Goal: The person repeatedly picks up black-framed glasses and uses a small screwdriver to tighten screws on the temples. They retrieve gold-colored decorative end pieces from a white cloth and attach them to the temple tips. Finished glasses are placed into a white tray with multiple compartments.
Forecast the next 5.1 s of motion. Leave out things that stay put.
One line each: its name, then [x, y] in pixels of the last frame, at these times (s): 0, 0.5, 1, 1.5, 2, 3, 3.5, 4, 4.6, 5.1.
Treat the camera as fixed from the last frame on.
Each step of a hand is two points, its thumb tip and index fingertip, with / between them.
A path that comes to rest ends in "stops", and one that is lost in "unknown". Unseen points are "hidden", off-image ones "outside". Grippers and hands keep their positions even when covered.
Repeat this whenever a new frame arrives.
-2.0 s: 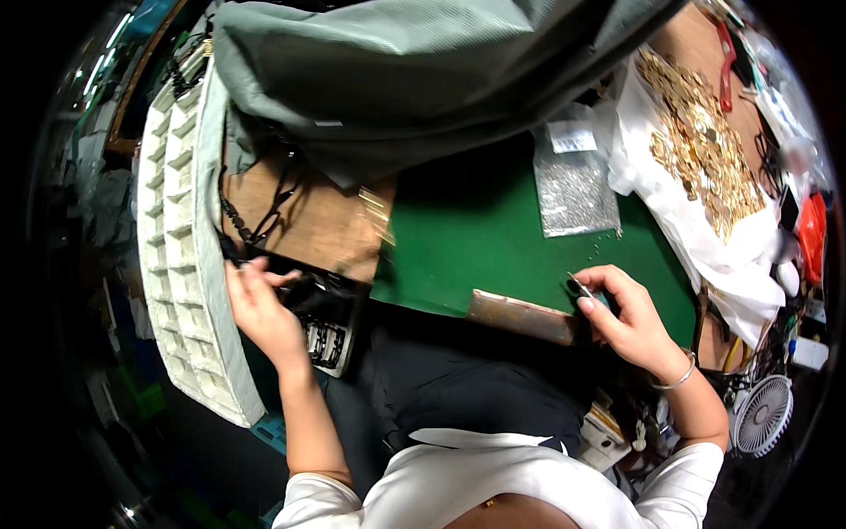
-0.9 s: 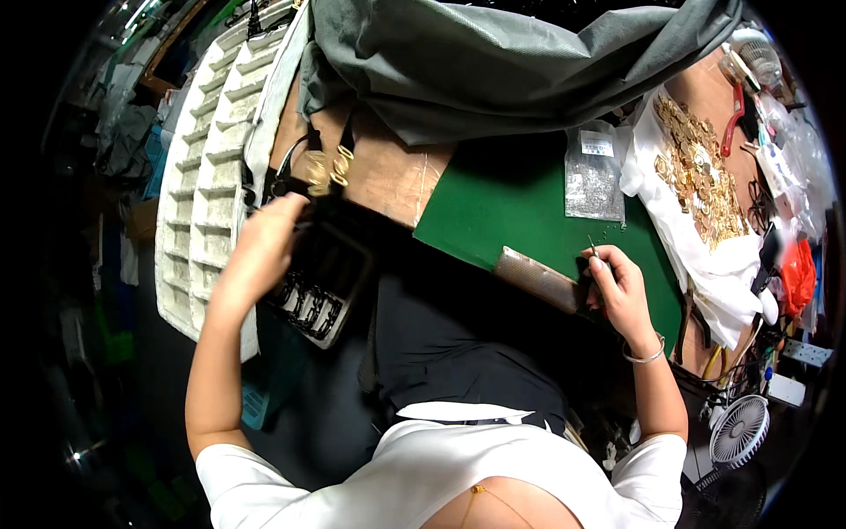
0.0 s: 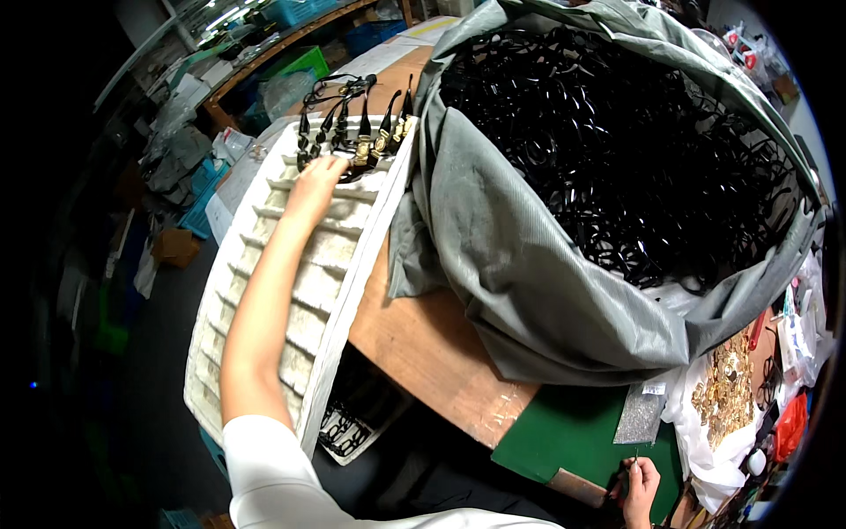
small green electric screwdriver: [629, 476] [625, 475] [623, 477] [621, 480] [623, 476] [728, 453] [668, 487] [672, 478] [622, 476] [643, 469]
bunch of black glasses with gold ornaments: [346, 151] [371, 155] stops
black-framed glasses: hidden hidden hidden hidden [675, 143] [609, 468] [622, 477] [625, 477] [613, 484] [597, 513]
gold decorative piece: hidden hidden hidden hidden hidden [714, 447] [641, 492] [630, 492] [594, 485] [576, 489]
left hand: [332, 184]/[344, 171] [359, 186]/[364, 161] [582, 299]/[597, 283] [653, 269]/[652, 254] [694, 127]/[690, 110] [597, 501]/[607, 481] [616, 501]/[633, 484] [619, 493]/[627, 487] [602, 491]/[593, 470] [578, 464]/[574, 482]
right hand: [633, 464]/[625, 468] [631, 464]/[624, 465] [616, 476]/[614, 468] [613, 481]/[614, 470] [618, 476]/[613, 472] [714, 454]/[716, 453] [645, 494]/[649, 489] [650, 489]/[659, 475] [613, 481]/[637, 456] [636, 480]/[646, 463]

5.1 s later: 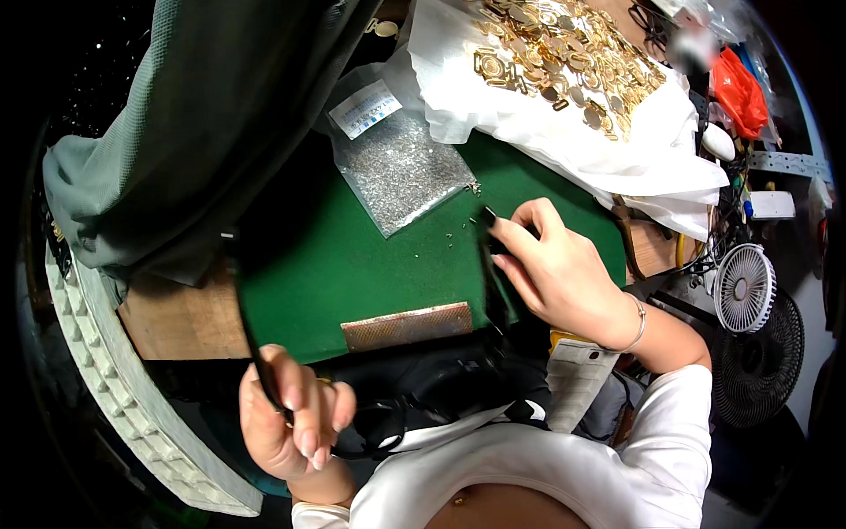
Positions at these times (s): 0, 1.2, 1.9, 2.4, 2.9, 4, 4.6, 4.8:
small green electric screwdriver: [502, 241] [483, 361] [495, 367] [539, 310] [527, 265] [486, 378] [532, 268] [528, 273]
black-framed glasses: [403, 403] [457, 424] [466, 421] [471, 416] [486, 406] [477, 409] [379, 331] [376, 326]
gold decorative piece: [293, 403] [386, 352] [399, 351] [377, 360] [398, 369] [404, 341] [287, 283] hidden
left hand: [239, 377]/[287, 391] [366, 321]/[418, 296] [383, 315]/[431, 296] [355, 318]/[398, 339] [371, 352]/[426, 320] [390, 323]/[434, 298] [295, 318]/[265, 273] [450, 352]/[443, 309]
right hand: [507, 262]/[497, 230] [461, 344]/[421, 340] [458, 341]/[428, 339] [512, 315]/[490, 292] [523, 281]/[511, 251] [452, 348]/[441, 345] [520, 279]/[514, 252] [513, 286]/[515, 263]

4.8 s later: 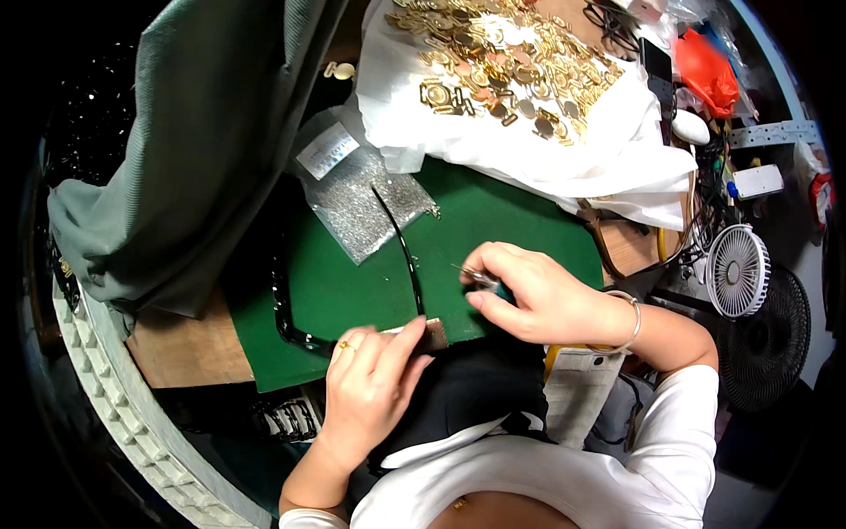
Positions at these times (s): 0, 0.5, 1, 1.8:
small green electric screwdriver: [492, 286] [453, 71] [459, 326] [428, 302]
black-framed glasses: [354, 346] [322, 384] [352, 360] [331, 358]
gold decorative piece: hidden [434, 92] [401, 379] [368, 391]
left hand: [427, 367]/[413, 327] [358, 458]/[312, 387] [421, 387]/[403, 347] [382, 397]/[363, 384]
right hand: [478, 299]/[479, 278] [434, 99]/[455, 79] [406, 370]/[413, 340] [392, 349]/[373, 293]

